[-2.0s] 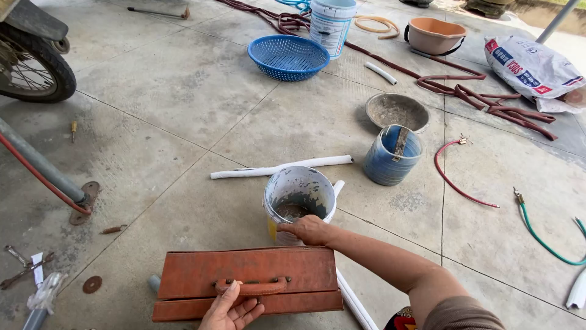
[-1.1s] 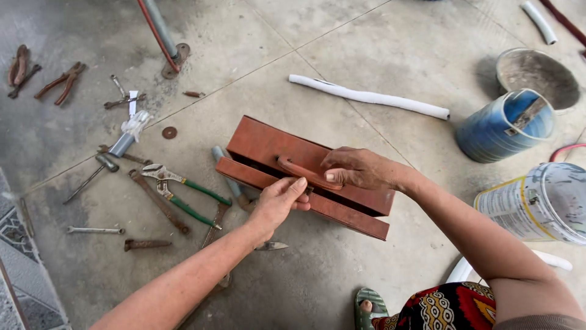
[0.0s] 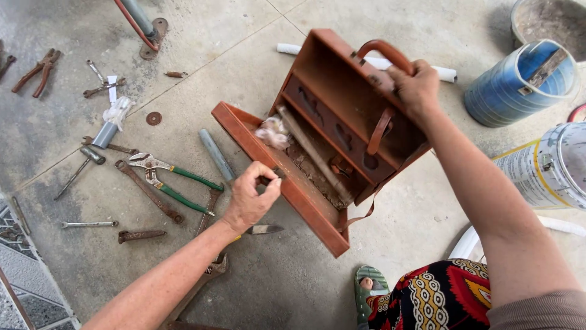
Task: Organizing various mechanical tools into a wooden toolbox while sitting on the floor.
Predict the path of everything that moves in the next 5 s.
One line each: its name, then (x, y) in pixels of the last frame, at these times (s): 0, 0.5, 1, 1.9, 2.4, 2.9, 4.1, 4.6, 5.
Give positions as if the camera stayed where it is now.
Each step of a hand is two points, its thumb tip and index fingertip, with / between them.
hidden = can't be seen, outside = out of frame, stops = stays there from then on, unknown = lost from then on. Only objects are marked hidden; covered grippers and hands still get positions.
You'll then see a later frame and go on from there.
reddish-brown wooden toolbox: (325, 138) (317, 148) (318, 150) (321, 151) (319, 153) (314, 147) (330, 141) stops
left hand: (277, 179)/(272, 179) (263, 190)/(257, 190) (272, 178)/(244, 163) (279, 168)/(233, 139) (256, 159)/(221, 133) (261, 156)/(229, 125) (252, 144)/(218, 129) (192, 218)/(181, 207) (213, 232)/(210, 222)
right hand: (390, 70)/(398, 73) (393, 135)/(399, 132) (338, 203)/(347, 198) (340, 202)/(341, 199) (338, 188)/(341, 187) (359, 183)/(365, 144) (348, 165)/(356, 132) (299, 111)/(300, 90) (248, 227)/(236, 223)

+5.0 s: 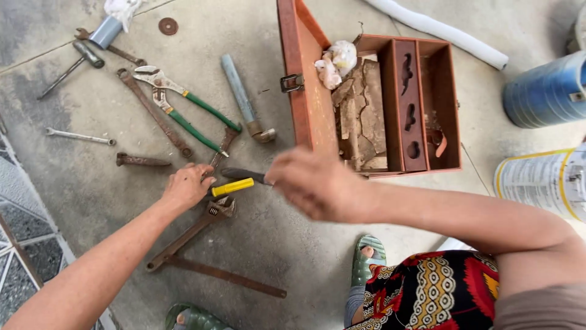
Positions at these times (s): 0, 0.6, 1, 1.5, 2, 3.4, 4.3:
yellow-handled screwdriver: (224, 189) (224, 189) (222, 193) (215, 190) (218, 189) (401, 185) (477, 95)
left hand: (212, 180)/(209, 168) (221, 194)/(219, 182) (221, 203)/(216, 186) (208, 187)/(204, 186) (215, 199)/(214, 186) (323, 161)/(315, 165) (434, 98)/(433, 93)
right hand: (285, 188)/(273, 181) (284, 234)/(275, 221) (294, 234)/(284, 220) (299, 236)/(290, 223) (300, 241)/(293, 226) (343, 196)/(340, 155) (435, 88)/(427, 76)

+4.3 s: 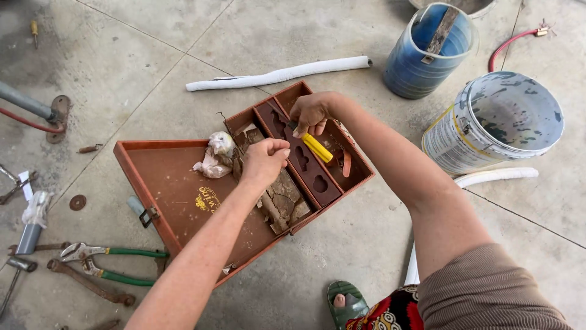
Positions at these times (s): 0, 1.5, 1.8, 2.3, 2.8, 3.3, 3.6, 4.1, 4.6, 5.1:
rusty adjustable wrench: outside outside outside outside outside outside outside outside outside (289, 143)
left hand: (287, 155)/(287, 149) (287, 154)/(284, 143) (212, 161)/(203, 144) (123, 296)/(111, 284) outside outside/(148, 328) outside/(151, 329) (108, 309)/(98, 304) (50, 251)/(56, 242) (293, 167)/(288, 159)
right hand: (296, 140)/(291, 130) (281, 119)/(283, 111) (185, 130)/(189, 127) (58, 292)/(59, 287) (114, 319)/(115, 309) (123, 315)/(120, 310) (134, 305)/(131, 303) (115, 308)/(106, 296) (74, 276)/(51, 239) (282, 129)/(283, 113)

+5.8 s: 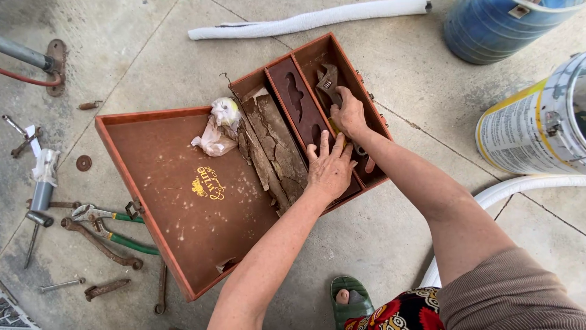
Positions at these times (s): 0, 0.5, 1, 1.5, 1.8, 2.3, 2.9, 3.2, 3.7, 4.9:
rusty adjustable wrench: (341, 105) (331, 103) hidden hidden hidden hidden (375, 95) stops
rusty flat saw blade: outside outside outside outside (243, 325) (222, 311) (141, 216) (245, 117) (355, 123) (383, 146)
left hand: (352, 163)/(348, 143) (342, 155)/(341, 137) unknown

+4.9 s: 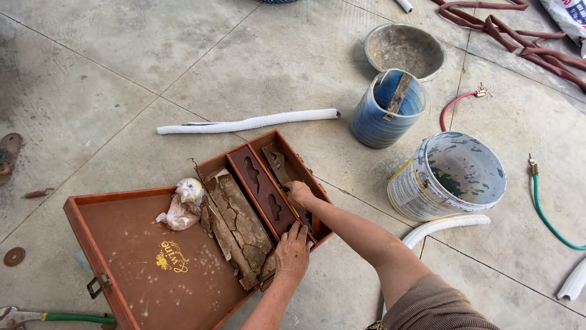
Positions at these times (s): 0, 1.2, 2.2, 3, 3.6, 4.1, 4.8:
rusty combination wrench: (116, 329) (116, 329) (116, 329) outside outside outside (32, 236)
left hand: (309, 244)/(303, 226) (147, 304)/(152, 283) (126, 303)/(130, 300) (137, 329)/(133, 320) outside/(134, 327) (99, 305)/(107, 307) (136, 216)/(113, 182)
right hand: (290, 193)/(283, 187) (124, 217)/(116, 206) (142, 295)/(140, 285) (145, 322)/(130, 318) (144, 327)/(145, 319) outside (142, 227)/(145, 211)

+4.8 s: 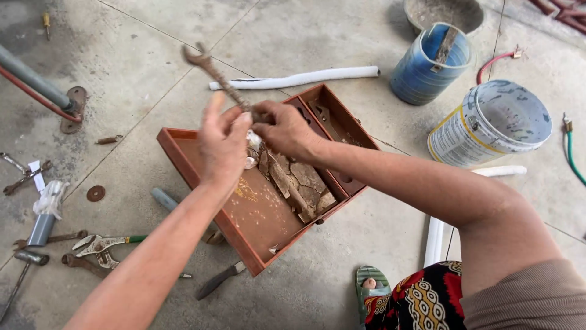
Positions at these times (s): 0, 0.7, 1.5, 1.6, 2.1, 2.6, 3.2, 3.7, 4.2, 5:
rusty combination wrench: (227, 87) (330, 117) (331, 120) (328, 114) (319, 113) stops
black-handled knife: (223, 279) (223, 279) (223, 279) (223, 279) (223, 279) (223, 279) (217, 256) (229, 254) (152, 209) (235, 98)
left hand: (245, 118)/(218, 91) (342, 144)/(338, 131) (341, 146)/(339, 130) (335, 145)/(334, 129) (236, 154)/(243, 148) (187, 208)/(181, 208) (213, 260)/(208, 252) (231, 265)/(221, 247) (163, 219)/(159, 215) (237, 104)/(240, 113)
right hand: (249, 130)/(244, 120) (339, 137)/(342, 126) (342, 133)/(342, 132) (338, 134)/(340, 131) (265, 139)/(262, 130) (229, 170)/(228, 165) (212, 189)/(210, 182) (215, 189)/(212, 184) (222, 187)/(221, 183) (256, 118)/(247, 122)

